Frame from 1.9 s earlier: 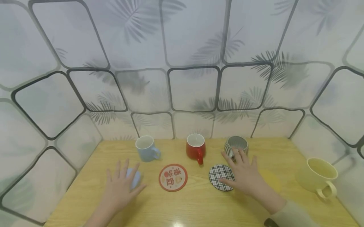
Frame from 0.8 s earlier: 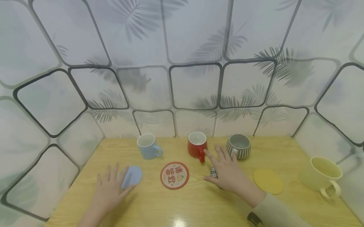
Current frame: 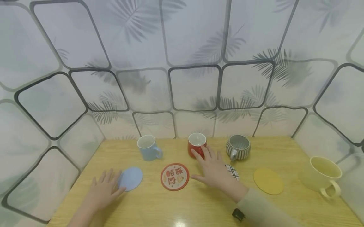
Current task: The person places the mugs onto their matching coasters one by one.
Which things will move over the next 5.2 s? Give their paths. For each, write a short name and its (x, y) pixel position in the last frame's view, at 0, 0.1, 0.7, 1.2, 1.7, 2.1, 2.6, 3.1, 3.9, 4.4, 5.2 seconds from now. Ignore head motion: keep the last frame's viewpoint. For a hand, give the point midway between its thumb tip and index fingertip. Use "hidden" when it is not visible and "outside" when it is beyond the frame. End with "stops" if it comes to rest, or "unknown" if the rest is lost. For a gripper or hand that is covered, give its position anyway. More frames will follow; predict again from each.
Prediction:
right hand: (191, 162) (191, 162) (183, 160) (176, 159) (171, 158) (167, 156) (163, 154) (160, 156) (157, 155) (156, 153) (156, 158)

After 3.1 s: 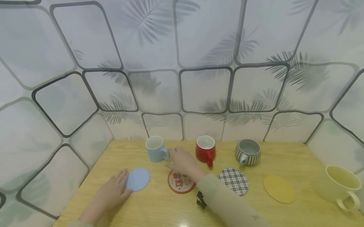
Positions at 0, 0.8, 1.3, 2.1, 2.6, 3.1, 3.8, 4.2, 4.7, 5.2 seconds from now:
light blue mug: (156, 149) (156, 149) (157, 149) (157, 150) (161, 150) (161, 150) (157, 154) (153, 157) (150, 162) (145, 167)
right hand: (167, 157) (164, 157) (164, 155) (163, 160) (165, 161) (162, 162) (156, 168) (151, 172) (147, 177) (142, 181)

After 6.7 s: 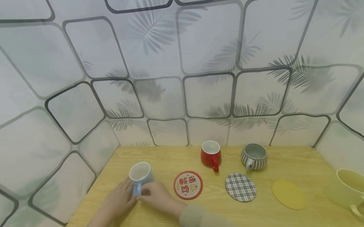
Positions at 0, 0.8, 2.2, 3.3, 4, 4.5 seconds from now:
left hand: (137, 187) (138, 187) (137, 188) (131, 186) (129, 181) (129, 177)
right hand: (139, 198) (134, 198) (134, 198) (152, 178) (162, 168) (169, 161)

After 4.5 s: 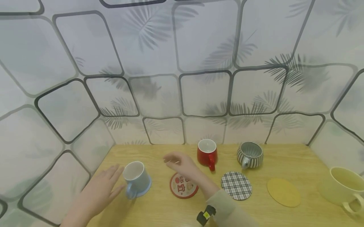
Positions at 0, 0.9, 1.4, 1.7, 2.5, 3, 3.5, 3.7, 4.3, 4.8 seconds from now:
left hand: (124, 176) (144, 178) (153, 181) (157, 183) (166, 188) (168, 190) (169, 190) (169, 189) (170, 185) (172, 183)
right hand: (165, 160) (178, 156) (185, 155) (188, 155) (197, 153) (203, 152) (209, 152) (211, 152) (215, 153) (216, 155)

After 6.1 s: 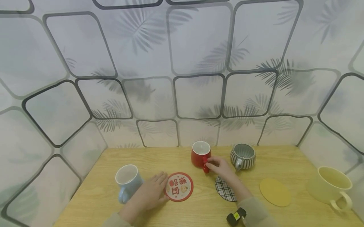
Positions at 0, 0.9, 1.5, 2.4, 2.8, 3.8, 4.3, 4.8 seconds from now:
red mug: (201, 155) (201, 155) (200, 155) (202, 156) (202, 156) (203, 158) (201, 159) (198, 162)
right hand: (205, 163) (200, 164) (200, 165) (198, 166) (199, 166) (199, 168) (197, 172) (194, 176)

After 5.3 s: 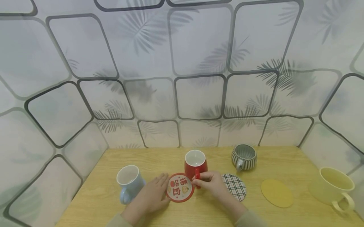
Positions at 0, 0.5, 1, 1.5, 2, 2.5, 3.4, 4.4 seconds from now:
red mug: (196, 165) (193, 169) (189, 171) (185, 174) (181, 177) (179, 179) stops
right hand: (192, 180) (189, 183) (185, 185) (180, 189) (176, 193) (174, 195) (170, 198) (169, 199)

